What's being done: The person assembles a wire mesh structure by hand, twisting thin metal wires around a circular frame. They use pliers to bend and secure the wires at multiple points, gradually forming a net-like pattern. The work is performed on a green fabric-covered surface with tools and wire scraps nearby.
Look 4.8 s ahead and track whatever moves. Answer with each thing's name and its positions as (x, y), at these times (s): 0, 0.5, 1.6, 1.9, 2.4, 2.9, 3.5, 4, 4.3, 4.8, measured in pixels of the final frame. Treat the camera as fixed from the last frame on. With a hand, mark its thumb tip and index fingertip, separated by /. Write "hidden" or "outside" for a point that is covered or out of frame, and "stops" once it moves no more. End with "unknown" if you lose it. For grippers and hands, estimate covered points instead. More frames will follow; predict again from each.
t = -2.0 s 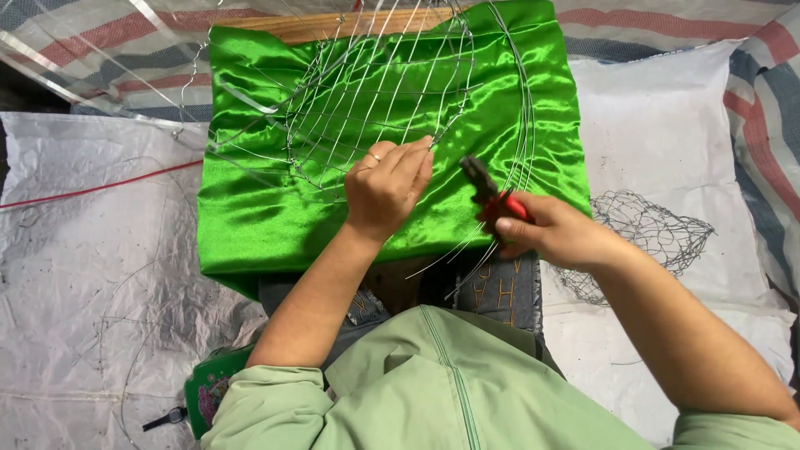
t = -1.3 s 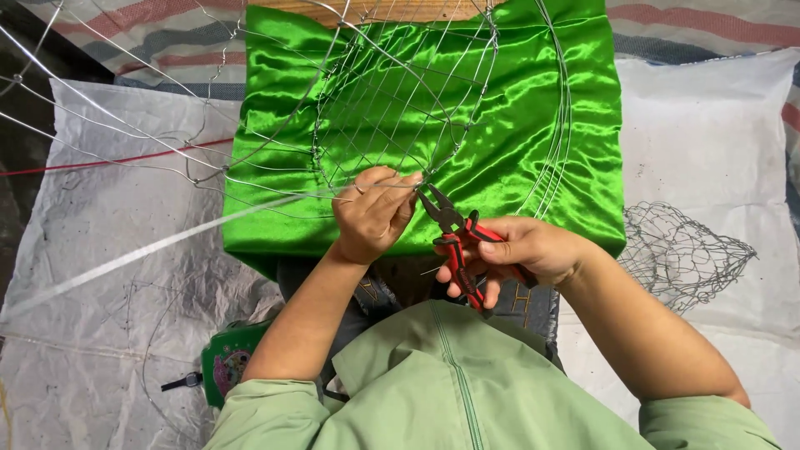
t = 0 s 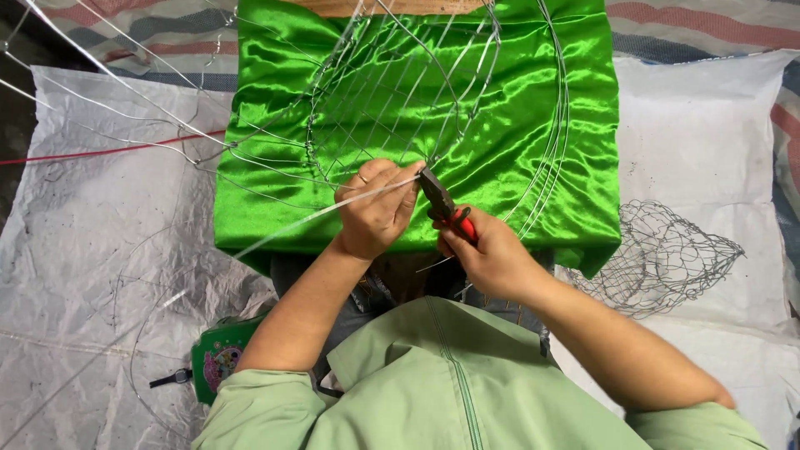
red and black pliers: (450, 214) (472, 216) (467, 190) (434, 264) (433, 246) (442, 241) (473, 220) (468, 238) stops
long metal wire strand: (228, 260) (399, 299) (218, 104) (211, 136) (213, 129) (214, 135) (238, 123) (240, 120) (238, 124) (256, 111)
left hand: (417, 177)/(427, 163) (410, 162)/(410, 154) (403, 164)/(411, 154) (393, 155)/(410, 155) (397, 157)/(412, 160) (402, 162)/(409, 172) (424, 170)/(421, 188) (420, 169)/(416, 191) (421, 173)/(418, 192) (435, 172)/(428, 190)
right hand: (443, 237)/(439, 239) (468, 241)/(463, 231) (451, 202)/(447, 203) (433, 284)/(413, 271) (445, 262)/(408, 256) (449, 245)/(433, 263) (489, 233)/(491, 222) (465, 259)/(465, 266) (466, 257)/(466, 258) (465, 269)/(468, 224)

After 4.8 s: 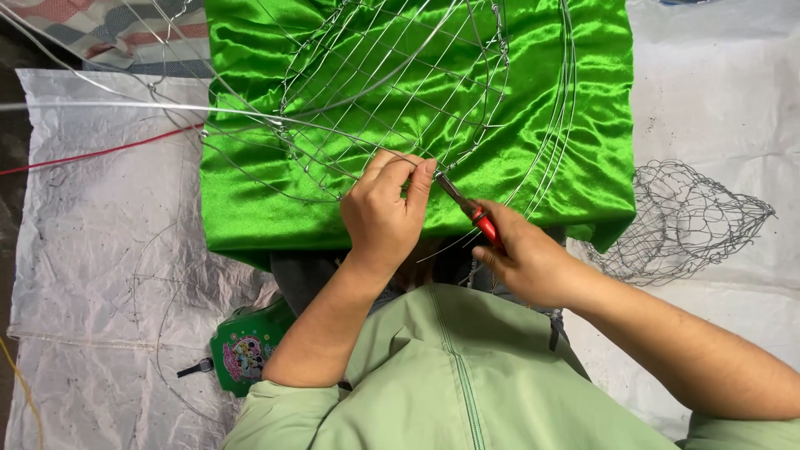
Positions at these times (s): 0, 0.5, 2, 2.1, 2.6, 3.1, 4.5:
red and black pliers: (475, 214) (484, 220) (476, 236) (477, 234) (472, 235) (472, 227) (475, 221)
wire mesh basket frame: (385, 85) (396, 89) (401, 92) (400, 91) (400, 92) (400, 94) (397, 99)
long metal wire strand: (219, 110) (237, 231) (250, 179) (249, 180) (255, 168) (256, 162) (247, 184)
left hand: (429, 158)/(424, 177) (457, 176)/(455, 181) (435, 170)/(446, 180) (435, 169)/(446, 180) (433, 166)/(441, 180) (421, 164)/(431, 183) (419, 178)/(428, 193)
right hand: (472, 254)/(473, 204) (485, 263)/(487, 217) (495, 265)/(462, 248) (496, 267)/(461, 251) (488, 257)/(458, 255) (477, 255)/(458, 250) (475, 244)/(488, 248)

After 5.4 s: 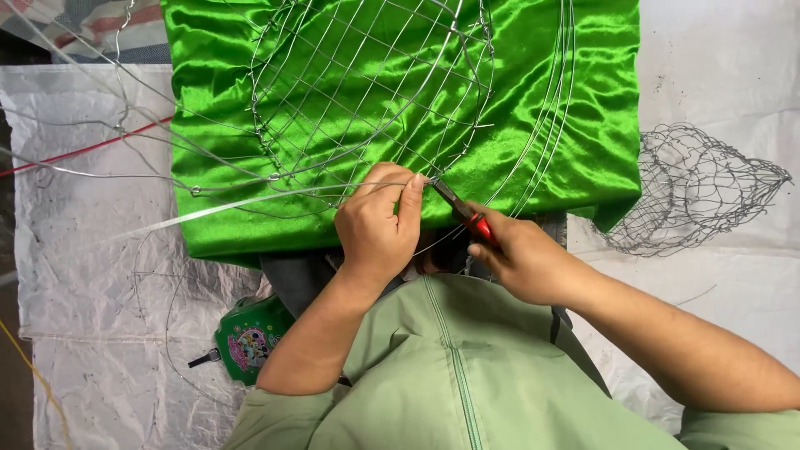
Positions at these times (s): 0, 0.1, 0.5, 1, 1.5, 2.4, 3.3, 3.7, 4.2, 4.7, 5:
red and black pliers: (470, 216) (469, 214) (467, 213) (467, 213) (470, 208) (472, 221) (459, 208) (474, 222) (483, 206) (481, 127) (475, 119)
wire mesh basket frame: (365, 87) (365, 86) (364, 87) (368, 86) (365, 78) (362, 78) (357, 75) (367, 80) (365, 75) (359, 75) (354, 72)
long metal wire strand: (212, 210) (212, 201) (215, 206) (221, 200) (218, 239) (218, 217) (235, 161) (239, 198) (240, 165) (201, 152) (196, 134)
left hand: (416, 173)/(425, 189) (416, 174)/(425, 190) (423, 174)/(429, 187) (424, 173)/(428, 187) (433, 171)/(434, 183) (433, 164)/(433, 176) (436, 161)/(433, 182) (432, 163)/(426, 177) (431, 162)/(428, 172) (391, 140)/(396, 151) (391, 136)/(397, 146)
right hand: (470, 249)/(466, 214) (474, 251)/(471, 205) (467, 248)/(469, 192) (463, 241)/(463, 201) (469, 234)/(471, 210) (468, 247)/(475, 250) (455, 232)/(466, 238) (471, 242)/(481, 252) (473, 228)/(477, 234) (434, 144)/(452, 120) (432, 145)/(447, 122)

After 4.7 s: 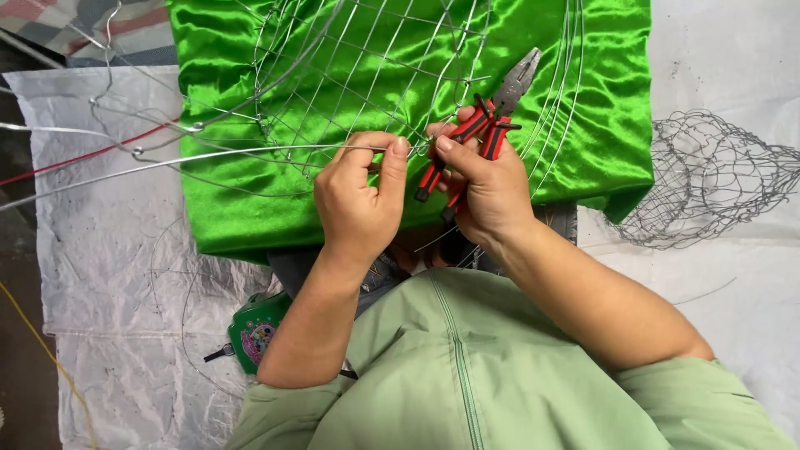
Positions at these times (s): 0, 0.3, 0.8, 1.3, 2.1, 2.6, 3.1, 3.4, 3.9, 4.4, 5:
red and black pliers: (490, 121) (484, 114) (478, 122) (482, 216) (458, 198) (461, 206) (458, 210) (469, 214) (459, 210) (456, 219) (445, 219)
long metal wire strand: (206, 156) (200, 139) (210, 105) (217, 82) (233, 94) (222, 258) (224, 221) (241, 125) (230, 195) (250, 279) (342, 304)
left hand: (396, 138)/(402, 150) (396, 134)/(403, 144) (406, 139)/(407, 147) (412, 140)/(412, 158) (427, 143)/(421, 162) (431, 158)/(437, 161) (436, 160)/(438, 165) (429, 154)/(432, 161) (437, 162)/(433, 169) (436, 162)/(435, 172) (429, 165)/(432, 177)
right hand: (442, 141)/(460, 115) (440, 142)/(455, 117) (431, 144)/(449, 119) (473, 244)/(472, 241) (453, 228)/(456, 190) (460, 228)/(471, 236) (447, 229)/(456, 242) (462, 235)/(473, 246) (457, 228)/(466, 242) (445, 239)/(450, 247) (432, 237)/(432, 242)

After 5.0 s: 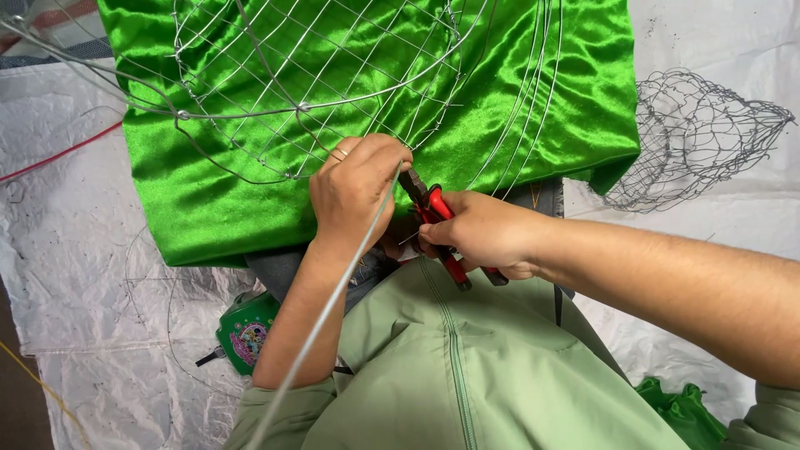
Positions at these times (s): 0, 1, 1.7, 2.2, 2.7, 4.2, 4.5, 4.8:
long metal wire strand: (328, 310) (339, 307) (339, 307) (275, 294) (209, 268) (198, 74) (203, 50) (185, 93)
left hand: (408, 153)/(412, 165) (402, 153)/(401, 162) (398, 156)/(398, 167) (396, 153)/(398, 166) (399, 152)/(392, 168) (383, 140)/(376, 155) (382, 138)/(373, 157) (372, 141)/(372, 156)
right hand: (418, 228)/(419, 233) (415, 241)/(407, 233) (412, 239)/(407, 243) (417, 229)/(423, 238) (442, 218)/(438, 207) (419, 232)/(417, 232) (421, 230)/(412, 230) (436, 227)/(406, 226)

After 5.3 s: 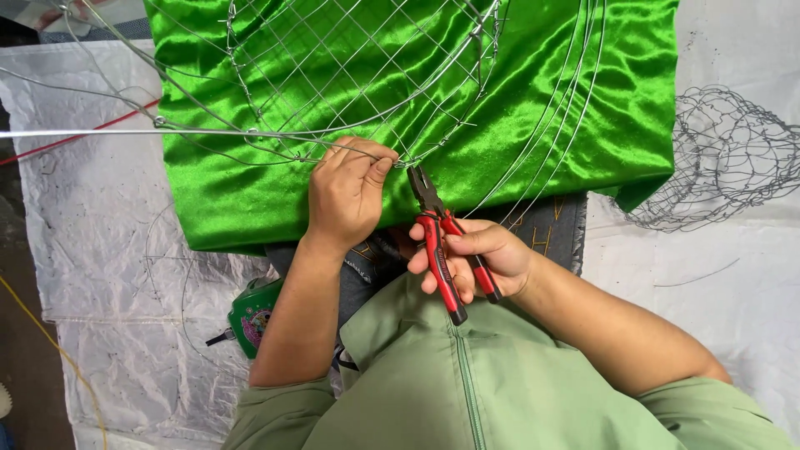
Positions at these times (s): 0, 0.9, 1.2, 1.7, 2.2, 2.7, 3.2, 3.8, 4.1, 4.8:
red and black pliers: (436, 220) (424, 217) (421, 219) (436, 191) (457, 178) (454, 189) (457, 175) (473, 218) (467, 224) (462, 225)
wire mesh basket frame: (354, 65) (347, 56) (332, 54) (323, 63) (325, 62) (333, 72) (340, 65) (349, 63) stops
long metal wire strand: (200, 132) (161, 98) (150, 76) (273, 51) (286, 49) (299, 52) (378, 66) (167, 203) (183, 306) (285, 271)
left hand: (388, 153)/(394, 163) (347, 142)/(369, 153) (329, 132)/(352, 158) (370, 135)/(359, 169) (375, 137)/(366, 167) (379, 143)/(368, 178) (383, 150)/(378, 170) (396, 164)/(396, 170) (397, 177)/(397, 180) (393, 180)/(395, 184)
right hand: (453, 237)/(418, 233) (442, 224)/(406, 232) (432, 227)/(409, 242) (458, 195)/(447, 177) (482, 172)/(489, 152) (484, 178)/(480, 162) (480, 168)/(482, 153) (478, 244)/(468, 238) (468, 245)/(464, 249) (468, 247)/(469, 250)

